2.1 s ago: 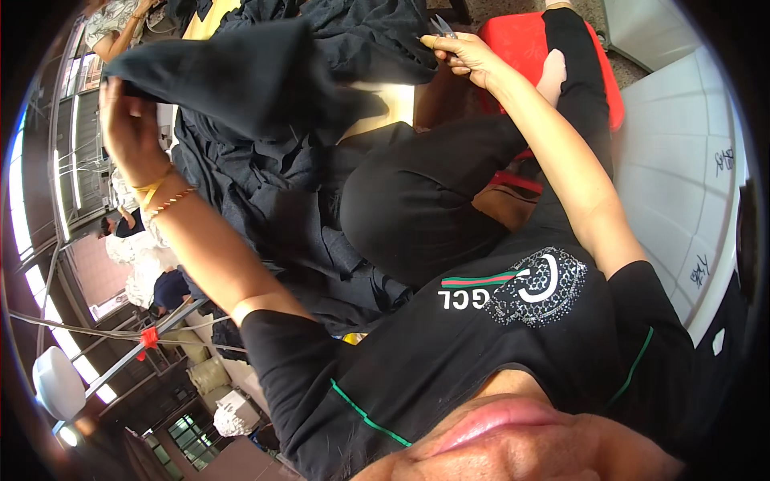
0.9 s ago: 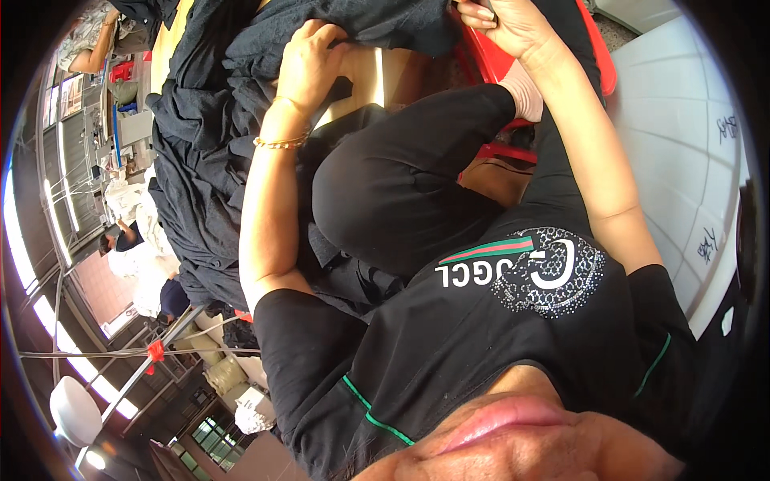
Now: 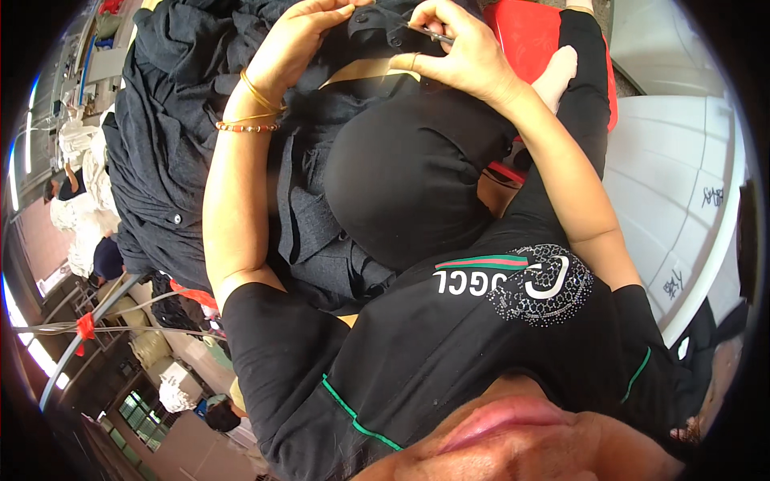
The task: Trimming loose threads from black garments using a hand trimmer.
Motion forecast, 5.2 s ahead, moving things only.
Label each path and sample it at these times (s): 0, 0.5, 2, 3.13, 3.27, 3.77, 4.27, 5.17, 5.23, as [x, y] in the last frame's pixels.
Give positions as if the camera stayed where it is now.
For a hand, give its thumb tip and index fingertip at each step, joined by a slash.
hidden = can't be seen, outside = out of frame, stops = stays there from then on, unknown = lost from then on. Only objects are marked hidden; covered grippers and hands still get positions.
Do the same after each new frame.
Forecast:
metal thread snips: [433, 35] [476, 13] [438, 1] outside outside outside [454, 1] outside outside
black buttoned garment: [367, 30] [394, 34] [380, 30] [374, 31] [382, 29] [385, 36] [395, 24] [364, 24] [357, 28]
left hand: [346, 5]/[365, 4] [387, 13]/outside outside outside outside outside/[387, 0] [347, 11]/outside outside/[343, 5] outside/[343, 6]
right hand: [396, 59]/[418, 22] [459, 21]/[465, 25] [432, 13]/outside outside outside [404, 2]/outside outside outside [379, 2]/outside

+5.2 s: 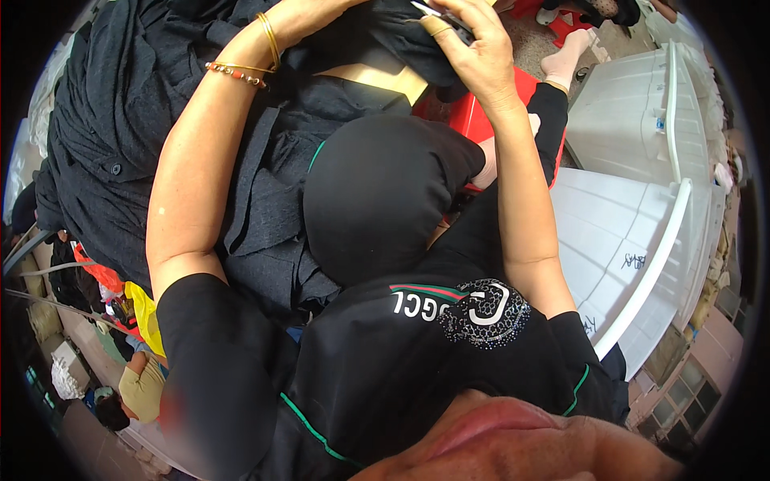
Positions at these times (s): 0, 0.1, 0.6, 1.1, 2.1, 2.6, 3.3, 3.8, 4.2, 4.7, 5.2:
metal thread snips: [440, 17] [428, 19] [407, 7] [399, 12] [512, 124] [499, 128] [557, 85] [591, 97] [613, 106] [528, 101] [477, 87]
black buttoned garment: [385, 34] [376, 34] [364, 35] [346, 21] hidden hidden hidden hidden hidden hidden hidden
black buttoned garment: hidden hidden hidden hidden [248, 30] [242, 38] [422, 66] [426, 49] [388, 66] [389, 63] [400, 75]
right hand: [426, 19]/outside [417, 21]/outside [399, 11]/outside [396, 16]/outside [503, 123]/[508, 106] [483, 126]/[488, 105] [535, 72]/[522, 83] [581, 103]/[567, 101] [626, 92]/[616, 84] [509, 96]/[496, 78] [455, 84]/[457, 77]

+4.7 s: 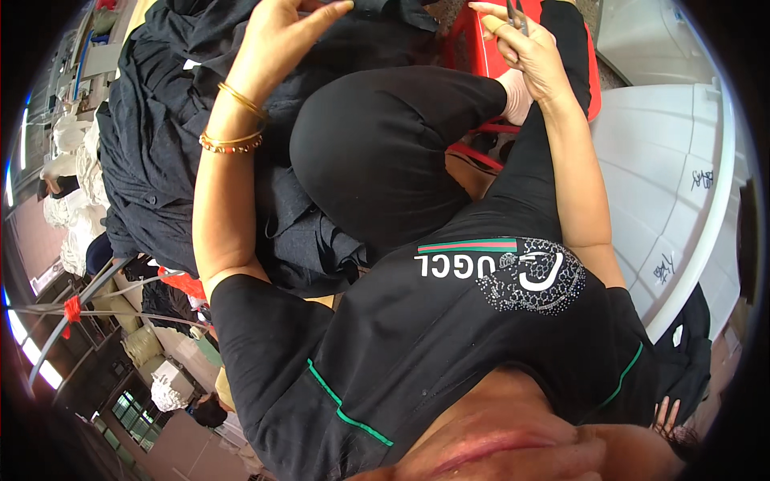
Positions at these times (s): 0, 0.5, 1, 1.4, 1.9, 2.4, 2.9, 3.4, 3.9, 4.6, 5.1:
metal thread snips: [516, 17] [469, 24] [521, 23] [515, 4] outside outside outside outside outside outside [400, 11]
black buttoned garment: [349, 36] [381, 40] [390, 31] [407, 12] [391, 18] [374, 37] [369, 46] [392, 34] [397, 24] [387, 31] [364, 50]
left hand: [345, 4]/outside [383, 20]/[342, 16] [359, 26]/[351, 13] [421, 33]/outside outside outside outside/[404, 1] [399, 23]/[408, 2] [403, 20]/outside [382, 4]/[389, 0] [380, 10]/[391, 9]
right hand: [491, 19]/[475, 8] [447, 29]/[446, 22] [497, 10]/outside outside outside [412, 1]/outside [421, 3]/outside outside outside outside [405, 18]/outside

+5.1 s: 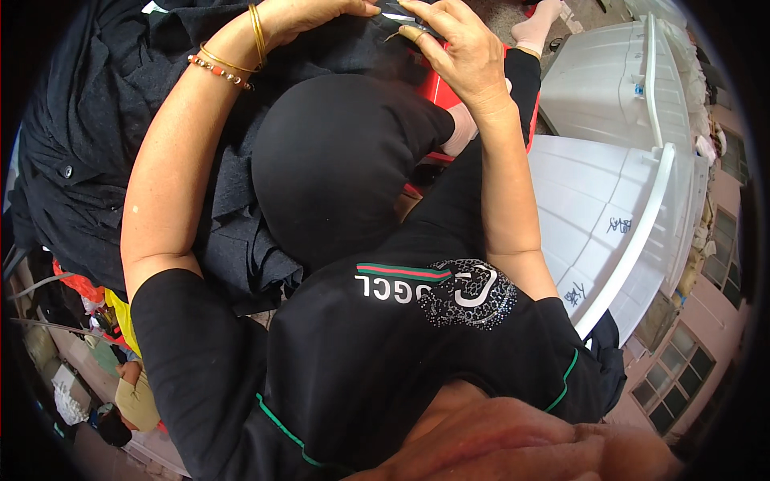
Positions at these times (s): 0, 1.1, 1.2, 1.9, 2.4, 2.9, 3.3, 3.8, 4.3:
metal thread snips: [411, 22] [512, 111] [500, 106] [485, 112] [490, 110] [494, 106] [505, 109] [517, 107] [511, 109]
black buttoned garment: [349, 46] outside outside hidden hidden hidden hidden hidden hidden
pile of black garments: [102, 132] [102, 132] [102, 132] [102, 132] [102, 132] [102, 132] [102, 132] [153, 152] [158, 245]
right hand: [411, 29]/outside [497, 104]/[505, 92] [491, 105]/[498, 92] [474, 107]/[481, 93] [478, 105]/[484, 91] [483, 102]/[490, 91] [495, 99]/[500, 89] [507, 105]/[507, 96] [503, 103]/[504, 93]

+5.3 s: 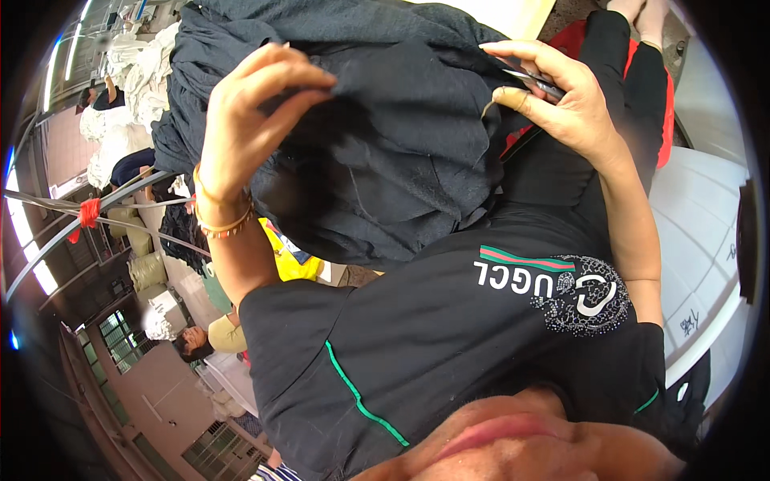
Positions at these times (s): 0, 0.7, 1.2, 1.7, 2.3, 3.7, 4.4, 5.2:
metal thread snips: [535, 82] [475, 120] [585, 49] [511, 54] [434, 72] [565, 70] [548, 59] [610, 51]
black buttoned garment: [385, 60] [379, 87] [422, 62] [456, 22] [373, 70] [497, 70] [499, 71] [490, 73]
left hand: [317, 94]/[326, 80] [323, 144]/[318, 131] [321, 135]/[313, 116] [308, 59]/[302, 44] [302, 62]/[300, 50] [474, 32]/[486, 30] [471, 32]/[488, 30] [424, 41]/[438, 24]
right hand: [499, 101]/[490, 54] [451, 148]/[432, 97] [573, 57]/[545, 31] unknown

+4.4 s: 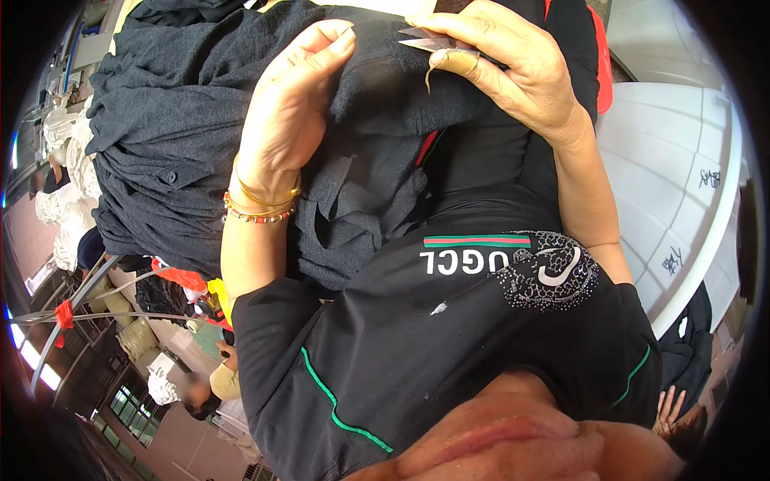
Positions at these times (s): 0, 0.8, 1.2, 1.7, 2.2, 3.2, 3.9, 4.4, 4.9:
metal thread snips: [436, 42] [516, 8] [397, 33] [380, 43] [473, 74] [399, 86] [383, 86] [369, 86] [368, 72]
black buttoned garment: [383, 75] [379, 76] [340, 90] [341, 105] [339, 94] [332, 105] [333, 104] [326, 106] [346, 110]
left hand: [342, 40]/[364, 30] [297, 67]/[311, 40] [305, 60]/[327, 35] [317, 73]/[337, 48] [298, 94]/[299, 63] [307, 98]/[308, 63] [312, 92]/[320, 57] [313, 94]/[308, 69] [311, 89]/[311, 67]
right hand: [435, 62]/[420, 13] [474, 19]/[473, 6] [399, 56]/[364, 14] [379, 56]/[344, 26] [454, 52]/[435, 36] [402, 113]/[373, 55] [392, 111]/[400, 80] [384, 107]/[348, 50] [393, 87]/[365, 43]

